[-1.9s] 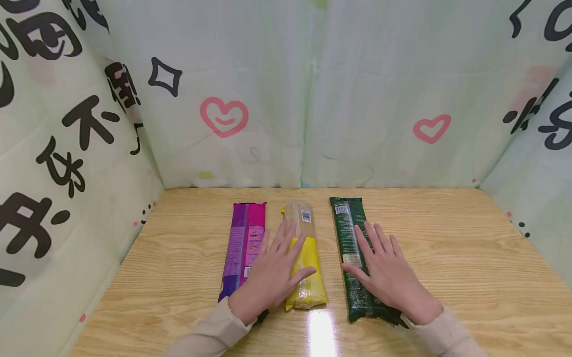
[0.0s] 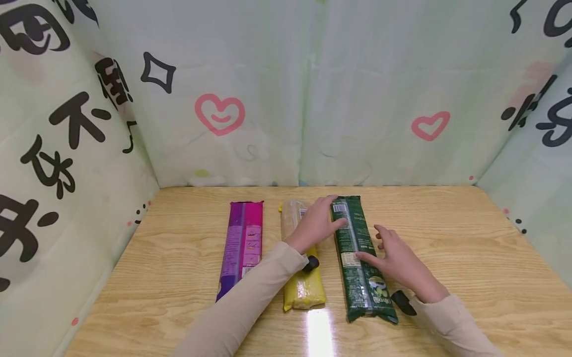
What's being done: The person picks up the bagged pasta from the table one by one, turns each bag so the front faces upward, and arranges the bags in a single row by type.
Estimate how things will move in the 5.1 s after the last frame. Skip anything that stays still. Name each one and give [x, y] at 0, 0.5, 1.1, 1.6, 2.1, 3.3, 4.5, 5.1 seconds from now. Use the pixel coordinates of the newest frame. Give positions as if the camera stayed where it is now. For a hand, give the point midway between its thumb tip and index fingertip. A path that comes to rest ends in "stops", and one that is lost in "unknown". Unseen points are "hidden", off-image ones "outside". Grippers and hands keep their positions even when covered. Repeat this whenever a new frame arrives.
left hand: [348, 207] [346, 209] [346, 214] [348, 219] [347, 219] [348, 218] [355, 205] [355, 206]

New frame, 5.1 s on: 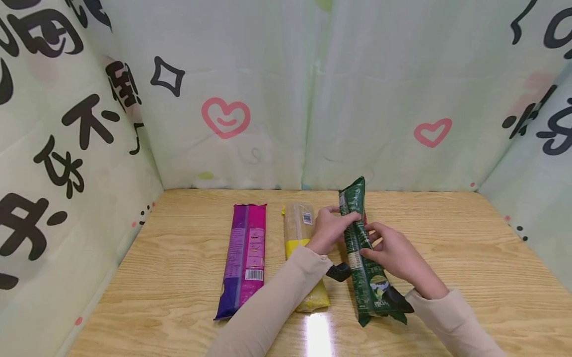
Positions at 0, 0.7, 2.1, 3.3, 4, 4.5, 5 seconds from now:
left hand: [358, 210] [352, 207] [360, 205] [366, 211] [368, 217] stops
right hand: [367, 239] [373, 232] [376, 230] [375, 227] [372, 234] [374, 230] [382, 225]

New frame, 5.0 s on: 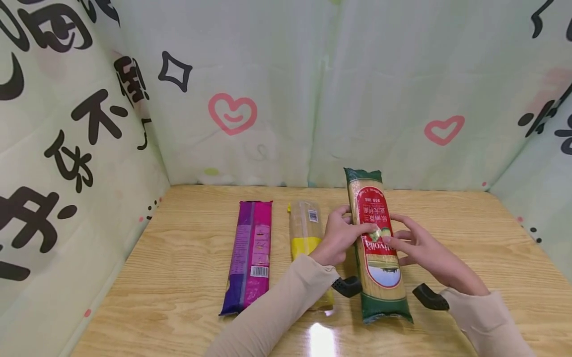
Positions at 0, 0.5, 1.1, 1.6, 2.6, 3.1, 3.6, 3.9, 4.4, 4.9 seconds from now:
left hand: [373, 215] [375, 216] [371, 210] [370, 213] [370, 224] [370, 225] [361, 219] [354, 217] [336, 215] [314, 216]
right hand: [390, 224] [395, 222] [398, 217] [397, 219] [394, 230] [396, 233] [400, 229] [386, 228] [368, 225] [355, 225]

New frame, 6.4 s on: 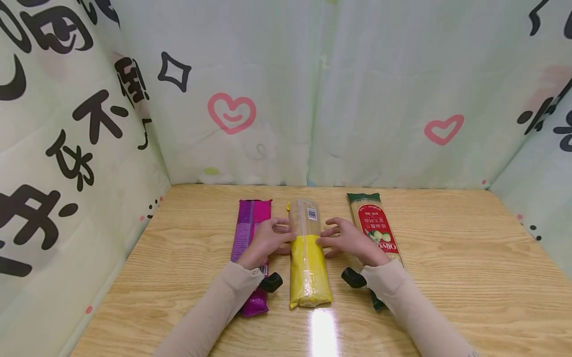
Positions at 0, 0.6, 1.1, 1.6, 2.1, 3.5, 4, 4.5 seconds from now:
yellow and clear pasta bag: [308, 252] [308, 252] [308, 252] [311, 253] [313, 248] [312, 246] [313, 243] [315, 238]
left hand: [301, 228] [305, 231] [304, 231] [306, 228] [308, 220] [314, 221] [313, 217] [314, 212]

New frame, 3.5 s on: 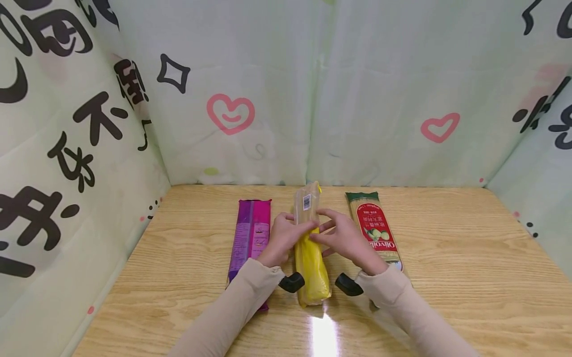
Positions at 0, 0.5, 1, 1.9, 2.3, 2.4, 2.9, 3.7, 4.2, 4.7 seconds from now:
yellow and clear pasta bag: [311, 245] [312, 242] [314, 237] [318, 236] [321, 237] [321, 237] [321, 238] [322, 238] [320, 235] [320, 232]
left hand: [313, 220] [312, 216] [313, 211] [320, 213] [319, 214] [317, 210] [320, 211] [322, 210] [320, 207] [317, 203]
right hand: [320, 223] [326, 221] [328, 222] [331, 227] [333, 228] [333, 227] [331, 228] [328, 229] [333, 224] [334, 225]

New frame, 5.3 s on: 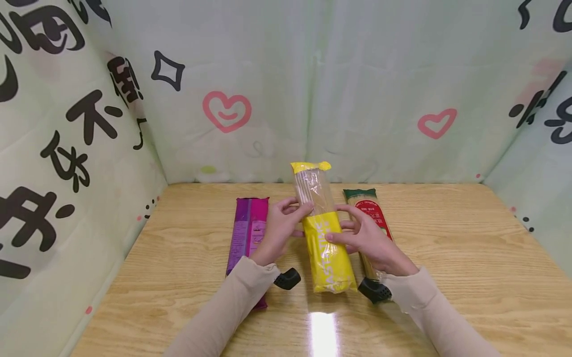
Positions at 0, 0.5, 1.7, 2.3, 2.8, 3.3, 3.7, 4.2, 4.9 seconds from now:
yellow and clear pasta bag: [323, 227] [326, 227] [323, 234] [322, 242] stops
left hand: [317, 200] [318, 210] [315, 215] [314, 224] [314, 226] [310, 219] [300, 217] [271, 215] [252, 217]
right hand: [335, 219] [338, 220] [337, 223] [335, 232] [335, 235] [338, 236] [330, 226] [306, 224] [290, 231]

